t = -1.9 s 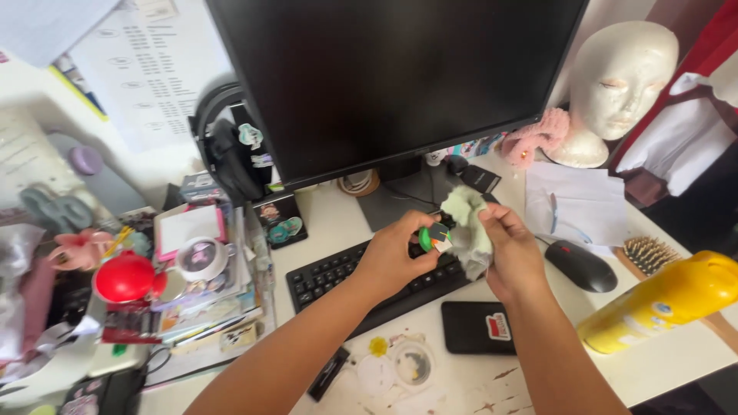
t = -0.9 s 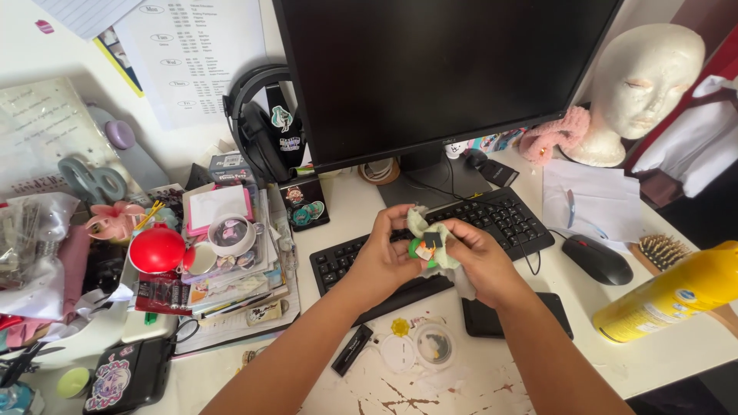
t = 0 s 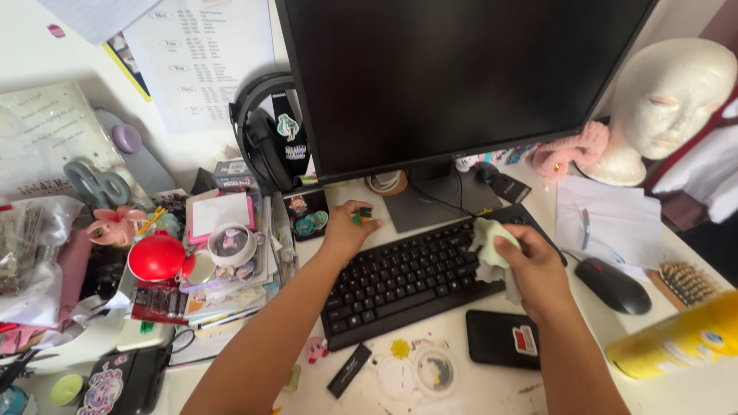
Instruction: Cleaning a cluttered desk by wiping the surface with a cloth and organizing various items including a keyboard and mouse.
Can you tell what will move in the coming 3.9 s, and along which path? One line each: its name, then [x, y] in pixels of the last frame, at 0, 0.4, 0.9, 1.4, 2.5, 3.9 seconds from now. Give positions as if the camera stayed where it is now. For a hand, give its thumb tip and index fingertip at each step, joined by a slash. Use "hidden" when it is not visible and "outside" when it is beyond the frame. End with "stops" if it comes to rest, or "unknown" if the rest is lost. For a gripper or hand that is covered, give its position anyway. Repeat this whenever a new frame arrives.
pale green cloth: [491, 248] [490, 249] [485, 254] [489, 256] [548, 231] [538, 235]
small figurine with green base: [361, 216] [357, 195] [341, 194] [340, 204] stops
black oval case: [487, 173] [487, 173] [487, 173] [487, 173] [502, 196] hidden
left hand: [380, 223]/[370, 210] [366, 201]/[359, 188] [346, 219]/[354, 196] [407, 213]/[405, 205] [506, 209]/[501, 187] [379, 226]/[372, 201]
right hand: [494, 244]/[497, 234] [501, 240]/[497, 235] [496, 246]/[490, 241] [501, 247]/[495, 242] [553, 237]/[560, 226] [565, 241]/[557, 231]

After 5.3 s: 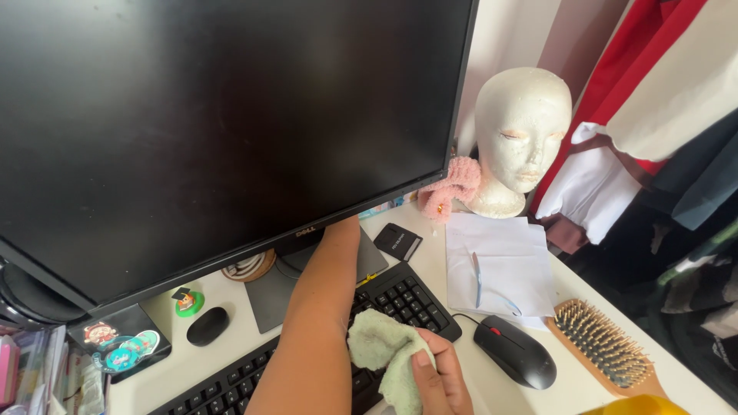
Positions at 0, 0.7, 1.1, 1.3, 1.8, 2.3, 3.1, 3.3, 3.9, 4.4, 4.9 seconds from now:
pale green cloth: [389, 355] [396, 358] [396, 373] [374, 402] outside outside [350, 245] [352, 240] [355, 256] [294, 280] [362, 249]
small white round jar: hidden [335, 231] [372, 375] outside outside outside outside outside outside outside outside
left hand: [384, 234]/[379, 212] [365, 238]/[360, 217] [392, 393]/[392, 350] outside/[327, 374] outside outside outside outside outside outside outside
right hand: [416, 348]/[403, 338] [428, 354]/[419, 335] [404, 400]/[395, 346] [386, 377]/[355, 364] outside outside/[318, 399] [354, 244]/[349, 237] [356, 242]/[352, 233] [363, 273]/[347, 260] [310, 301]/[288, 301] [377, 267]/[365, 257]

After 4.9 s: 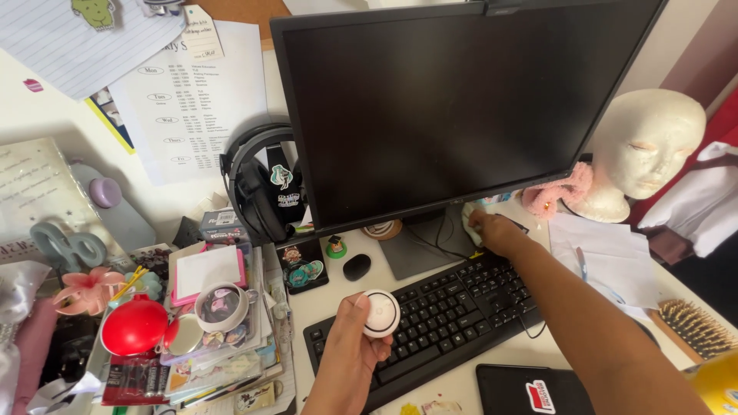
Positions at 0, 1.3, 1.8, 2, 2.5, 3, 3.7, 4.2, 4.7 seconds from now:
pale green cloth: [472, 219] [471, 226] [464, 227] [476, 233] [414, 269] [365, 268] [535, 259] [541, 264] [492, 274]
black oval case: [356, 266] hidden [367, 260] [362, 258] hidden hidden [344, 258] stops
small white round jar: [378, 312] hidden hidden [475, 205] [394, 232] [352, 234] stops
flat black drive with white label: [519, 228] [519, 228] [519, 228] [519, 228] [519, 228] [519, 228] [519, 228] [540, 242] [498, 277]
left hand: [362, 297]/[382, 305] [405, 265]/[387, 250] [366, 276]/[361, 251] [356, 271]/[354, 249] [348, 269]/[352, 252] [346, 277]/[348, 256] [390, 286]/[382, 269] [412, 293]/[404, 275] [464, 227]/[484, 243]
right hand: [483, 234]/[472, 226] [465, 205]/[479, 201] [461, 203]/[473, 206] [471, 204]/[486, 202] [393, 247]/[404, 231] [348, 243]/[363, 239] [529, 238]/[549, 231] [556, 240]/[563, 245] [482, 240]/[474, 237]

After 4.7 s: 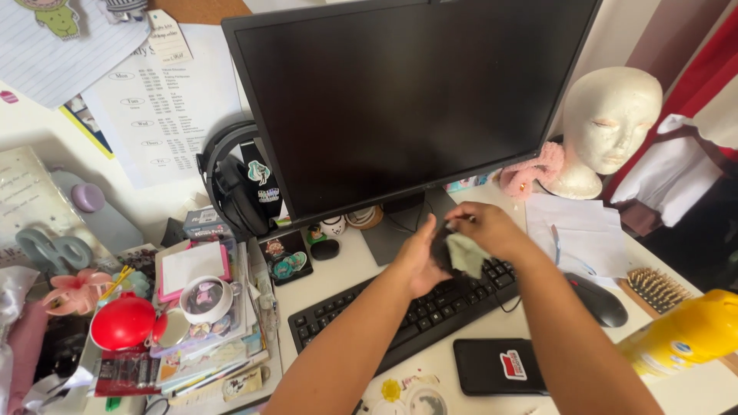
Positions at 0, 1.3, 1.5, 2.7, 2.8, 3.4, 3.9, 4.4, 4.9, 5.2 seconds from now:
pale green cloth: [465, 254] hidden hidden [422, 212] [419, 207] [413, 221] [437, 220] [480, 220] [510, 220] [510, 220]
flat black drive with white label: [442, 248] [378, 243] [380, 242] [383, 245] [384, 246] [384, 245] [385, 246] [393, 236] [445, 200] [438, 202]
left hand: [433, 210]/[456, 225] [369, 237]/[360, 233] [374, 236]/[361, 232] [381, 234]/[371, 235] [381, 235]/[371, 236] [381, 234]/[369, 236] [380, 236]/[369, 236] [381, 229]/[379, 219] [425, 225]/[412, 220] [407, 236]/[402, 231]
right hand: [453, 221]/[447, 219] [406, 193]/[410, 196] [396, 197]/[398, 204] [424, 190]/[434, 192] [420, 190]/[429, 192] [412, 202]/[425, 204] [444, 226]/[436, 219] [480, 230]/[483, 212] [463, 203]/[463, 197] [449, 200]/[453, 193]

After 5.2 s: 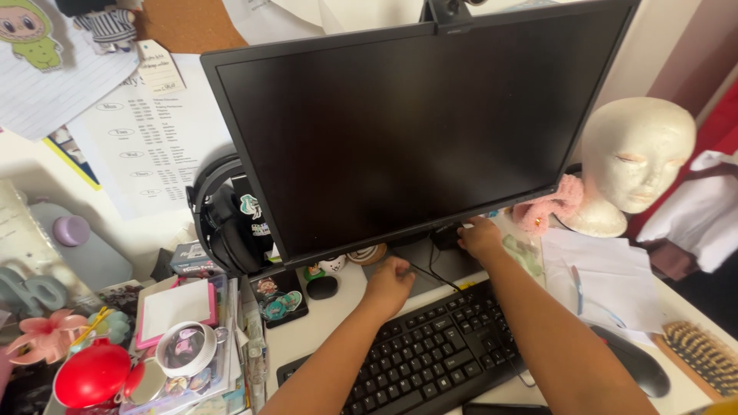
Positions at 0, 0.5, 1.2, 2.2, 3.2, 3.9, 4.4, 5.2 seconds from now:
pale green cloth: [525, 256] [525, 256] [525, 256] [525, 256] [525, 256] [525, 256] [501, 236] [370, 372]
tiny yellow figurine: [465, 285] [465, 285] [462, 270] [337, 286] [325, 293] stops
pink Kirby figurine: hidden hidden hidden hidden outside outside [324, 405] outside
left hand: [413, 276]/[407, 268] [394, 299]/[391, 287] outside/[411, 335] [374, 400]/[366, 345] outside outside outside/[309, 367] outside/[302, 378]
right hand: [459, 233]/[463, 224] [457, 235]/[463, 237] [473, 258]/[481, 257] [349, 270]/[353, 270] [340, 284]/[344, 274] [412, 257]/[418, 250] [508, 246]/[509, 245] [357, 393]/[354, 396]

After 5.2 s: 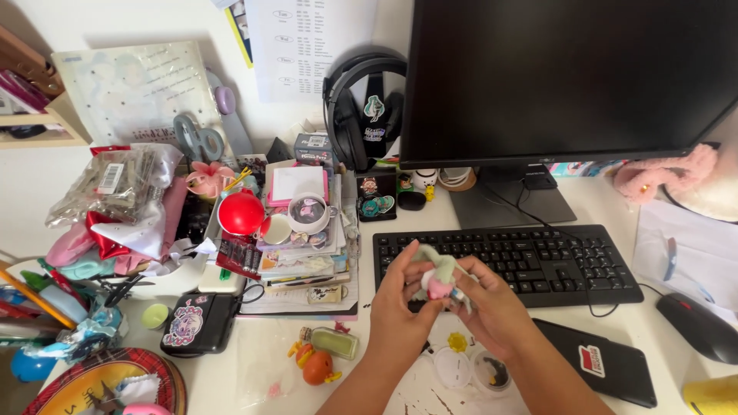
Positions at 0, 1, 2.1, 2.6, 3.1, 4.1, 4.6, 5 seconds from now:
pale green cloth: [445, 272] [430, 275] [444, 284] [456, 285] [456, 283] [453, 275] [471, 259] [530, 244]
pink Kirby figurine: [436, 286] hidden [430, 294] [444, 296] [431, 275] [424, 271] [450, 274] [450, 199]
left hand: [445, 297]/[416, 243] [435, 298]/[427, 250] [431, 306]/[439, 275] [442, 306]/[442, 263] [436, 288]/[429, 261] [425, 282]/[410, 254] [456, 288]/[449, 258] [449, 206]/[451, 193]
right hand: [453, 270]/[448, 273] [434, 294]/[449, 290] [444, 308]/[449, 293] [451, 282]/[448, 278] [456, 282]/[445, 274] [465, 262]/[454, 260] [477, 262]/[483, 253] [546, 241]/[549, 239]

